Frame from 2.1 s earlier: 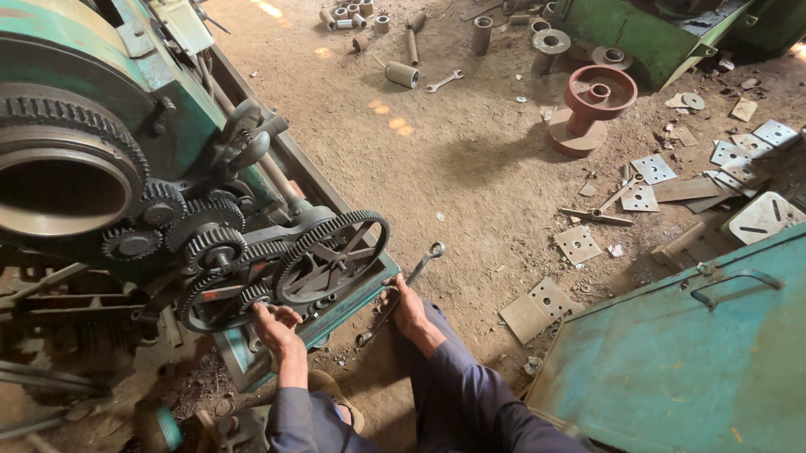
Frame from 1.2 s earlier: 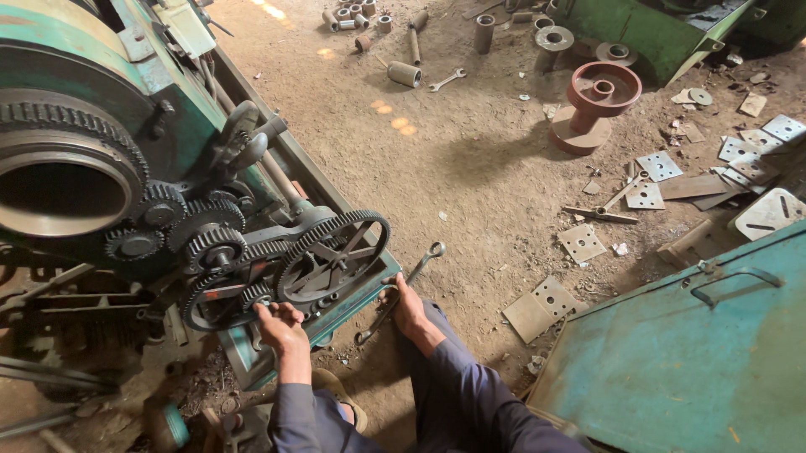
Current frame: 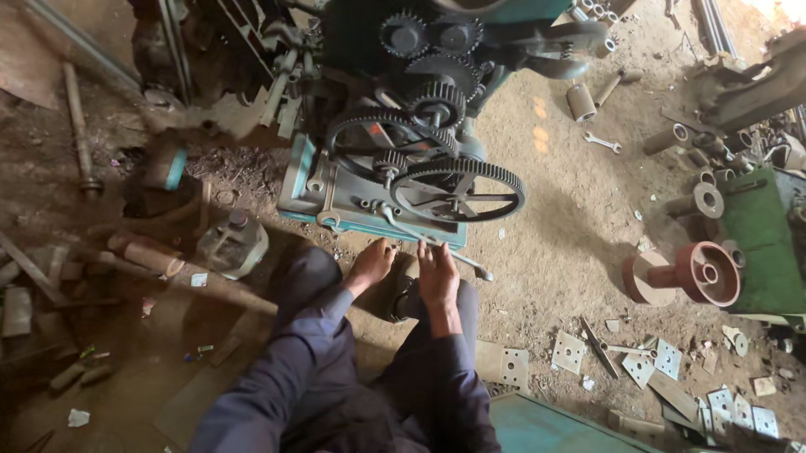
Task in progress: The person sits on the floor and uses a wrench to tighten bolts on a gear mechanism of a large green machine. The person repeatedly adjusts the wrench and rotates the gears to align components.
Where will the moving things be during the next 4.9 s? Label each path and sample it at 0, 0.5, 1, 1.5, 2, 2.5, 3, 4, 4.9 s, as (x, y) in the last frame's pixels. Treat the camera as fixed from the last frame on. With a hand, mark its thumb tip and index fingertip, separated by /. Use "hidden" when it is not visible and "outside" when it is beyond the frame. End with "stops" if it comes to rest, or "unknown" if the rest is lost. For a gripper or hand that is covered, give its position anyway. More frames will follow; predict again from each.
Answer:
long steel offset ring wrench: (435, 244) (427, 223) (426, 217) (425, 210) (426, 206) (446, 206) (461, 212) (359, 142) (326, 165)
left hand: (394, 250)/(387, 246) (396, 254)/(390, 249) (396, 258)/(391, 252) (399, 255)/(391, 252) (398, 257)/(391, 247) (402, 261)/(395, 256) (403, 255)/(400, 244) (381, 226)/(381, 216) (348, 195)/(342, 162)
right hand: (449, 248)/(438, 242) (441, 226)/(433, 224) (439, 220)/(432, 220) (453, 221)/(447, 219) (459, 222)/(445, 223) (503, 235)/(488, 226) (531, 247)/(521, 242) (309, 155)/(335, 105) (273, 180)/(264, 137)

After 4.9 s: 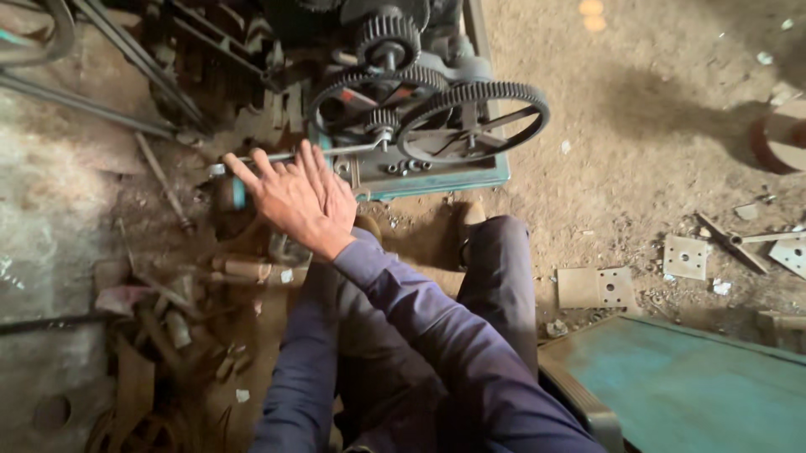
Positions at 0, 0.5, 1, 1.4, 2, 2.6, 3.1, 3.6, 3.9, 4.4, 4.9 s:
long steel offset ring wrench: (300, 155) (297, 154) (301, 155) (334, 170) (362, 166) (428, 165) (426, 165) (445, 158) stops
left hand: (335, 175)/(313, 146) (337, 160)/(314, 141) (340, 162)/(320, 143) (357, 177)/(338, 161) (384, 180)/(356, 168) (434, 171)/(429, 164) (426, 171)/(428, 163) (372, 199)/(369, 180) (378, 207)/(379, 183) (369, 196)/(365, 178) (381, 205)/(378, 192)
right hand: (258, 187)/(228, 152) (330, 232)/(310, 206) (442, 192)/(440, 188) (432, 203)/(434, 198) (416, 208)/(419, 202) (425, 197)/(443, 175) (459, 190)/(453, 187) (515, 179)/(501, 174) (530, 173)/(507, 174) stops

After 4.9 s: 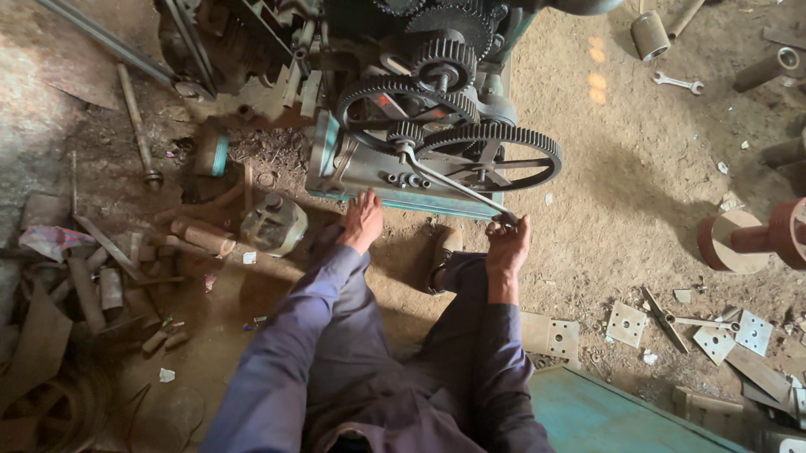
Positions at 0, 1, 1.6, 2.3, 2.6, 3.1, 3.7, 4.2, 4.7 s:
long steel offset ring wrench: (458, 187) (379, 135) (346, 143) (318, 133) (311, 141) (321, 163) (349, 179) (350, 180) (384, 189)
left hand: (375, 212)/(374, 198) (398, 212)/(404, 194) (380, 154)/(375, 133) (361, 150)/(335, 142) (347, 151)/(317, 145) (346, 166)/(319, 162) (370, 195)/(346, 184) (367, 199)/(341, 178) (404, 209)/(393, 203)
right hand: (532, 220)/(509, 217) (373, 144)/(363, 92) (286, 127)/(269, 101) (435, 240)/(441, 235) (415, 238)/(417, 232) (412, 237)/(415, 233) (409, 241)/(415, 241) (408, 238)/(415, 239) (412, 237)/(425, 237)

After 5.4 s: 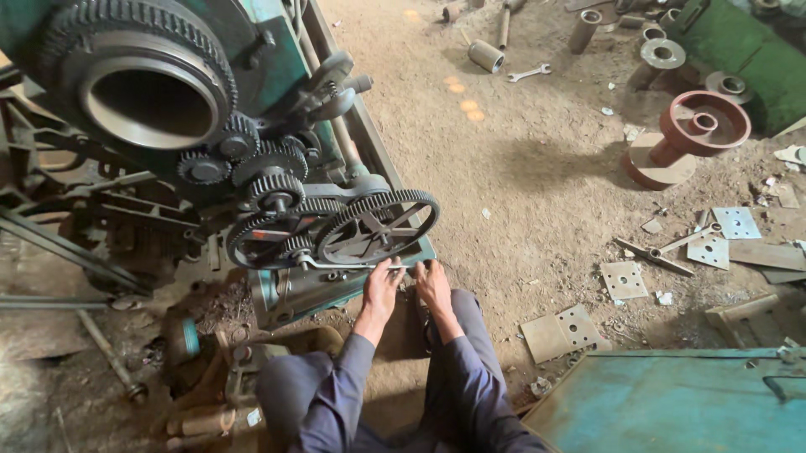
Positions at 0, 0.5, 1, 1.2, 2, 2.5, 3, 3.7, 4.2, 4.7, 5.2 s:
long steel offset ring wrench: (360, 266) (365, 257) (240, 266) (177, 297) (274, 301) (304, 293) (347, 266) (350, 272) (347, 276) (348, 260) (238, 279)
left hand: (386, 264)/(390, 260) (364, 291)/(372, 287) (309, 367)/(311, 363) (314, 371)/(313, 367) (303, 373)/(296, 365) (302, 375)/(301, 371) (321, 351)/(317, 347) (379, 283)/(376, 279) (379, 277)/(378, 272) (385, 251)/(373, 249) (225, 268)/(243, 280)
right hand: (417, 261)/(427, 261) (434, 243)/(428, 247) (247, 264)/(227, 246) (172, 327)/(107, 295) (260, 344)/(239, 339) (283, 333)/(285, 329) (380, 294)/(380, 285) (382, 316)/(385, 311) (384, 344)/(386, 341) (377, 352)/(377, 345) (381, 343)/(384, 339)

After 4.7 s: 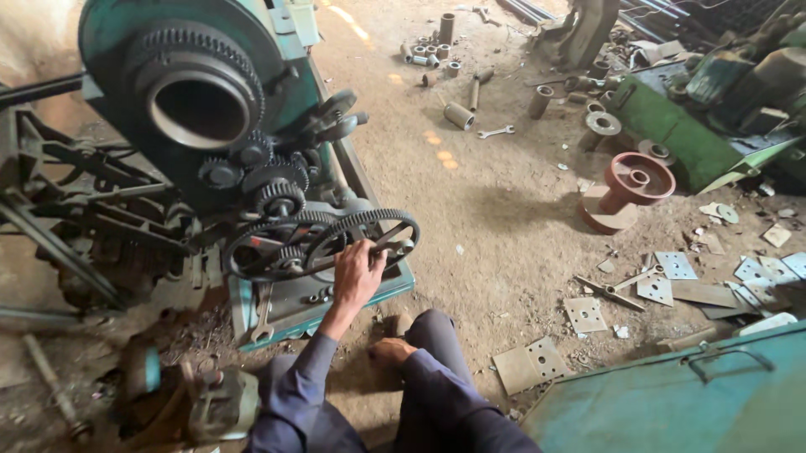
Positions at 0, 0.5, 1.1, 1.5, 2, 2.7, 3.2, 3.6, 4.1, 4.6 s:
long steel offset ring wrench: (353, 259) (257, 268) (254, 260) (249, 260) (232, 292) (282, 309) (320, 305) (344, 290) (351, 278) (358, 254)
left hand: (386, 251)/(375, 250) (248, 257)/(261, 270) (231, 258)/(196, 242) (244, 252)/(238, 259) (188, 295)/(173, 311) (278, 323)/(273, 327) (347, 320)/(338, 317) (381, 301)/(382, 295) (378, 300)/(385, 294) (299, 336)/(310, 331)
right hand: (369, 363)/(369, 358) (374, 354)/(376, 352) (366, 367)/(366, 361) (368, 370)/(370, 358) (367, 360)/(370, 360) (366, 359)/(370, 358) (364, 343)/(367, 341) (374, 312)/(383, 300) (396, 286)/(402, 278) (414, 242)/(413, 240)

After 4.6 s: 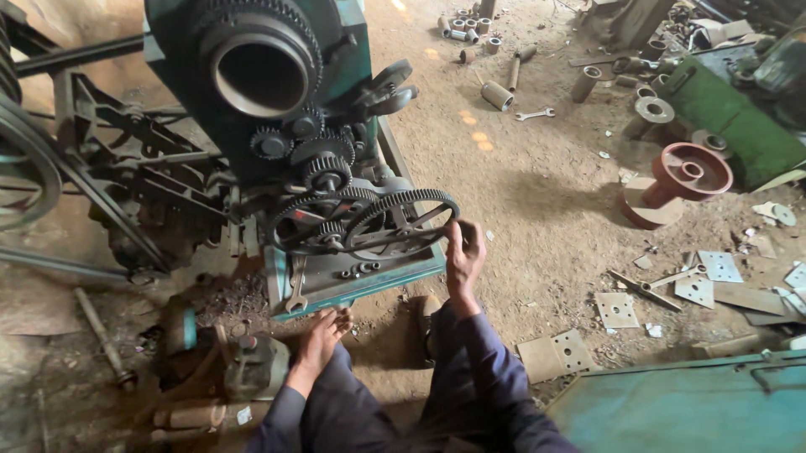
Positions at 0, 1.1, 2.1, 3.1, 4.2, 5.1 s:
long steel offset ring wrench: (398, 237) (252, 271) (319, 282) (372, 270) (389, 255) (309, 234)
left hand: (331, 314)/(342, 310) (350, 323)/(355, 318) (376, 348)/(377, 333) (401, 291)/(400, 277) (417, 265)/(411, 258) (318, 229)/(324, 237)
right hand: (456, 227)/(454, 225) (196, 305)/(179, 287) (293, 324)/(299, 323) (393, 301)/(388, 288) (438, 273)/(436, 267) (418, 280)/(415, 274)

